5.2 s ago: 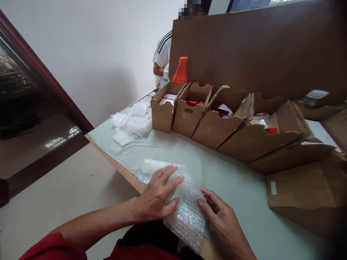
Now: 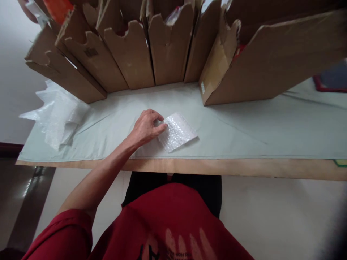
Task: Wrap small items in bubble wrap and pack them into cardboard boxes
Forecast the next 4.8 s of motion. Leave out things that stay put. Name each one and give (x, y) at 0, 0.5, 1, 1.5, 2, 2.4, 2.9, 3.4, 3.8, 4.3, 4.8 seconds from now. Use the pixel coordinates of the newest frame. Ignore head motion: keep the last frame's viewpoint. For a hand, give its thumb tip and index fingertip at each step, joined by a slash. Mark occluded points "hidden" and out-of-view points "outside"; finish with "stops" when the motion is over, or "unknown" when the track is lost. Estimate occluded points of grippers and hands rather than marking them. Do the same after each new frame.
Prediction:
short bubble wrap strip: (178, 132) (183, 136) (207, 141) (184, 143) (180, 134) (179, 126) (178, 129) (174, 130) (173, 126) (185, 145) (175, 146)
left hand: (164, 125)/(163, 122) (175, 124)/(169, 125) (188, 140)/(186, 153) (155, 160)/(159, 154) (151, 132)/(152, 128) (156, 125)/(152, 102) (177, 143)/(174, 122) (144, 145)/(141, 127) (150, 137)/(145, 129) (153, 118)/(156, 108) (160, 181)/(172, 166)

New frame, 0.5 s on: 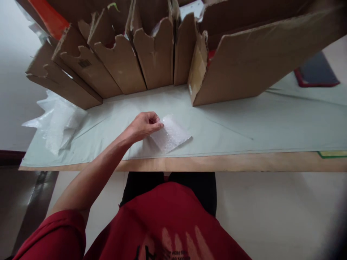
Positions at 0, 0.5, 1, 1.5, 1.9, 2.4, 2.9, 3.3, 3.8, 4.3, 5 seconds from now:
short bubble wrap strip: (171, 134) (185, 136) (172, 141) (168, 133) (165, 126) (168, 128) (164, 129) (162, 126) (173, 143) (161, 144) (160, 143)
left hand: (162, 124)/(157, 125) (167, 137)/(167, 149) (145, 159)/(149, 154) (142, 133)/(143, 129) (145, 126)/(139, 105) (168, 142)/(164, 123) (137, 146)/(132, 129) (142, 138)/(137, 131) (143, 120)/(145, 110) (151, 179)/(159, 163) (151, 158)/(148, 148)

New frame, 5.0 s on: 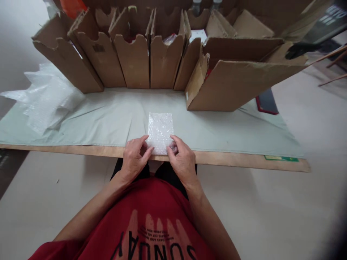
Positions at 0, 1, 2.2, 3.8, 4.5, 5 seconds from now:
short bubble wrap strip: (160, 134) (160, 137) (161, 133) hidden (203, 113) (202, 111)
cardboard box with red and pink snack packets: (236, 76) (236, 76) (236, 76) (241, 77) (238, 83) (240, 80)
left hand: (149, 147)/(149, 137) (150, 143)/(151, 134) (150, 135)/(148, 127) (214, 81)/(226, 79) (210, 84)/(224, 79) (210, 84)/(226, 76)
right hand: (169, 147)/(168, 136) (167, 144)/(164, 135) (168, 139)/(165, 134) unknown

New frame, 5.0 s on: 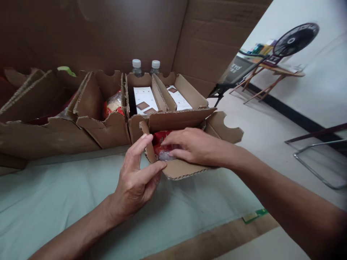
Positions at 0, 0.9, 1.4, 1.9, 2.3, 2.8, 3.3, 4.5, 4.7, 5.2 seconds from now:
short bubble wrap strip: (165, 155) (100, 184) (100, 184) (100, 184) (100, 184) (100, 184) (100, 184) hidden hidden hidden
cardboard box with red and pink snack packets: (187, 144) (112, 188) (65, 201) (123, 195) (121, 190) (143, 202) hidden (219, 126) (214, 117) (211, 114)
left hand: (154, 166)/(168, 164) (95, 231)/(99, 210) (42, 256)/(51, 229) unknown
right hand: (170, 151)/(160, 151) (159, 201)/(159, 193) (133, 215)/(138, 204) (152, 213)/(156, 195) (152, 211)/(160, 188) (186, 196)/(182, 177) unknown

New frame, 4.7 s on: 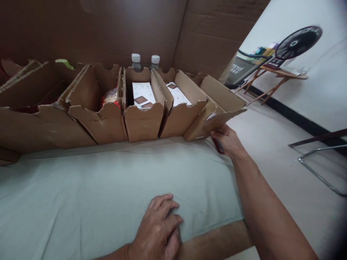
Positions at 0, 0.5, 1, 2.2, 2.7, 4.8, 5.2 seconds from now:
cardboard box with red and pink snack packets: (214, 112) (211, 109) (181, 120) stops
cardboard box with white carton: (181, 105) (181, 105) (181, 105) (238, 210) (116, 148) (117, 135) (117, 135)
left hand: (169, 233)/(183, 225) (168, 233)/(183, 225) (172, 234)/(183, 226) (165, 193)/(169, 163) (85, 183)/(76, 164) outside unknown
right hand: (210, 133)/(211, 124) (204, 133)/(204, 124) (183, 123)/(184, 104) (226, 248)/(237, 228) (145, 174)/(151, 158) unknown

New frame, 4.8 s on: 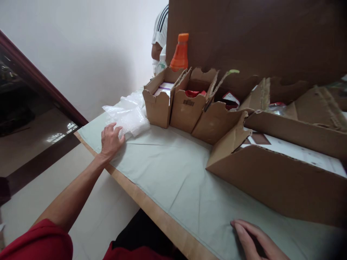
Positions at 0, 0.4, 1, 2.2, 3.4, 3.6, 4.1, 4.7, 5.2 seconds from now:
long bubble wrap strip: (129, 123) (128, 126) (220, 186) (222, 259) (221, 224) (216, 218) (221, 221) (214, 224) (184, 202)
left hand: (123, 134)/(124, 128) (113, 121)/(118, 117) unknown

